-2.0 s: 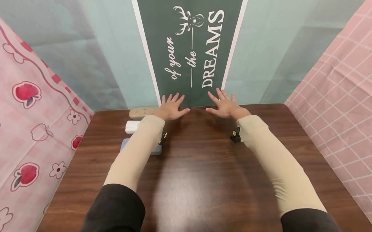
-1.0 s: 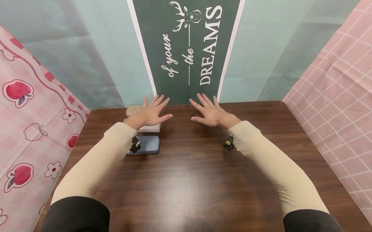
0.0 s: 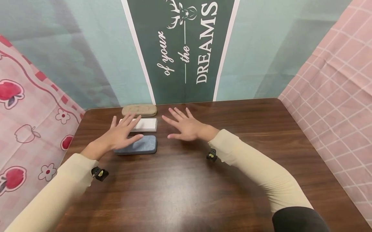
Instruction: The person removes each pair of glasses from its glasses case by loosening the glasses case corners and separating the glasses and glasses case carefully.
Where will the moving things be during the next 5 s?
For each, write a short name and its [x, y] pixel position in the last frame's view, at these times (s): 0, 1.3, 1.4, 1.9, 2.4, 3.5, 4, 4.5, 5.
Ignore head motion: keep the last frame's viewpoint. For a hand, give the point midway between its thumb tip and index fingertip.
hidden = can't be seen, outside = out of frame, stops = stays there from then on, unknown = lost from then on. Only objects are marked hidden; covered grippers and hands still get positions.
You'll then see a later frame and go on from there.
blue glasses case: [138, 146] [137, 146] [137, 146] [137, 146] [139, 147] [141, 147] [146, 146] [154, 143] [165, 140]

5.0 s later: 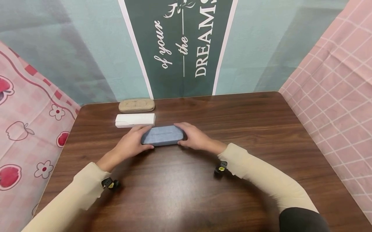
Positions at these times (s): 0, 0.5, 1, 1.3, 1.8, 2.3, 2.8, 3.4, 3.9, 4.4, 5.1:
blue glasses case: [163, 135] [175, 133] [181, 132] [184, 131] [188, 129] stops
left hand: [155, 137] [166, 135] [173, 133] [177, 132] [181, 130] [182, 129] [180, 129] [177, 131] unknown
right hand: [179, 133] [190, 132] [197, 131] [201, 129] [204, 127] stops

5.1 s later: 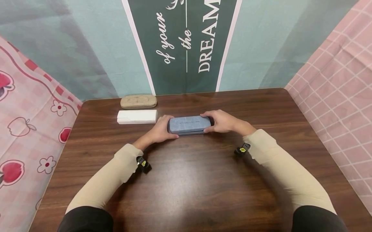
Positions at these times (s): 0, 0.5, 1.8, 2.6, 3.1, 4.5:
right hand: [206, 123] [206, 121] [208, 113] [206, 112] [206, 111] [202, 115]

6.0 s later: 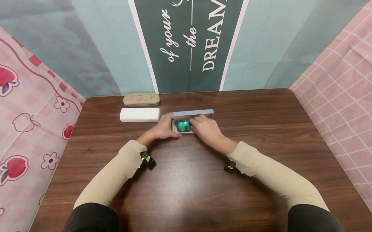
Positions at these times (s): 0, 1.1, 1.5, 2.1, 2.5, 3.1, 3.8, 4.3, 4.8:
sunglasses with blue-green mirrored lenses: [189, 125] [189, 125] [190, 125] [190, 125] [190, 125] [192, 125] [194, 128] [194, 133] [189, 147]
right hand: [194, 123] [197, 122] [197, 122] [197, 122] [196, 121] [198, 121] [198, 124] [198, 131] [193, 144]

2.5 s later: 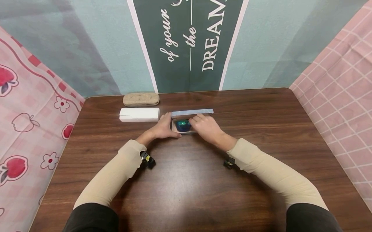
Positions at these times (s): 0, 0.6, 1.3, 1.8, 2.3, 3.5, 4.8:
sunglasses with blue-green mirrored lenses: [190, 125] [192, 125] [193, 127] [193, 133] [188, 146] [179, 161] [176, 163]
right hand: [196, 121] [197, 121] [198, 124] [198, 131] [193, 144] [183, 159] [178, 162]

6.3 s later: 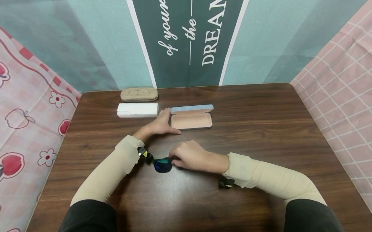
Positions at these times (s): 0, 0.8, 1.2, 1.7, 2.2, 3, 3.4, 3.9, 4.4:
right hand: [174, 162] [176, 154] [177, 148] [175, 141] [176, 134] [183, 120] [187, 115] [195, 108] [199, 104]

